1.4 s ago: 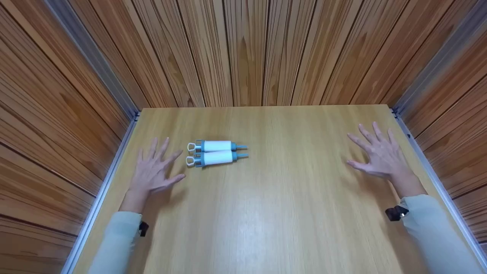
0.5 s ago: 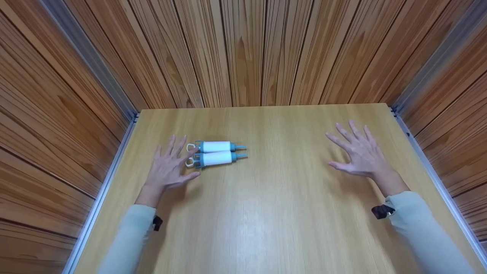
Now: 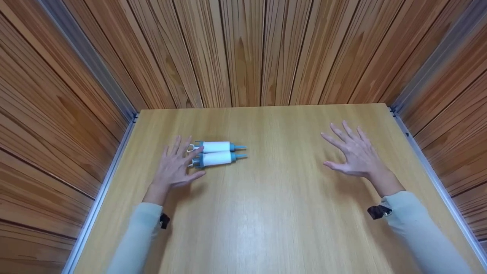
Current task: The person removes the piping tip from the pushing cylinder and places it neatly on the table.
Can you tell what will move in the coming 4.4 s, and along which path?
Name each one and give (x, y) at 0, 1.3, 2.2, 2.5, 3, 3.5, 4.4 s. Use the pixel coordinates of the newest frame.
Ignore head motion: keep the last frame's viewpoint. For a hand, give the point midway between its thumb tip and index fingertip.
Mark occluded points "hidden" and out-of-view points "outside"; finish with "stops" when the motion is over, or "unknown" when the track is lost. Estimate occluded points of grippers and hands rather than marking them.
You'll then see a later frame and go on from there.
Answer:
left hand: (207, 160) (216, 168) (213, 166) (212, 166) (210, 165) (210, 164) (215, 161)
right hand: (326, 149) (319, 155) (327, 149) (330, 148) (331, 147) (328, 147) (313, 153)

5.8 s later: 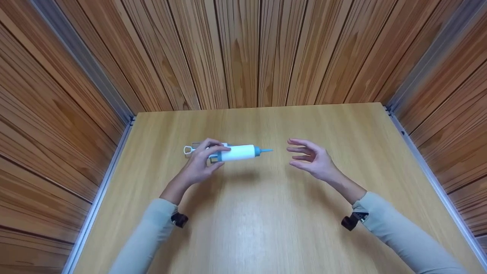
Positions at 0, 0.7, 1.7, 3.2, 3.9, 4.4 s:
white piping cylinder with ring plunger: (236, 153) (246, 151) (257, 151) (258, 156) stops
blue piping tip with collar: (262, 151) (272, 149) (283, 150) (289, 155) stops
left hand: (231, 158) (241, 156) (250, 156) (251, 158) stops
right hand: (294, 153) (290, 152) (283, 153) (285, 156) stops

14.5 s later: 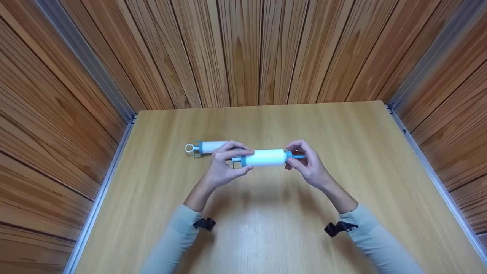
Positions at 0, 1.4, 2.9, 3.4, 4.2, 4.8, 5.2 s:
white piping cylinder with ring plunger: (263, 158) (264, 158) (257, 151) (253, 152) (248, 156) (245, 160) (244, 163)
left hand: (256, 161) (257, 160) (251, 154) (247, 155) (243, 158) (242, 162) (241, 164)

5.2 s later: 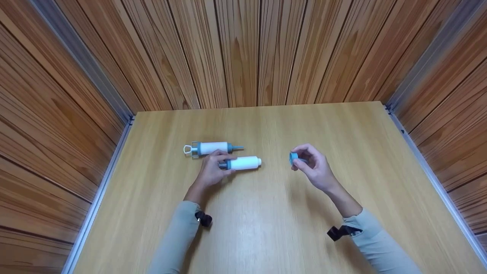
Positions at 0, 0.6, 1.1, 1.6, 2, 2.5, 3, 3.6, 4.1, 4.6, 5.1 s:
blue piping tip with collar: (296, 158) (296, 159) (296, 158) (295, 158) (294, 159) (294, 160) (293, 159) (288, 160) (282, 158) (277, 157) (274, 159)
left hand: (239, 165) (238, 166) (238, 167) (239, 166) (239, 164) (241, 160) (246, 156) (254, 154) (260, 154) (265, 156) (268, 157)
right hand: (297, 157) (297, 158) (296, 158) (296, 157) (294, 159) (293, 159) (293, 159) (286, 160) (281, 159) (276, 157) (272, 158)

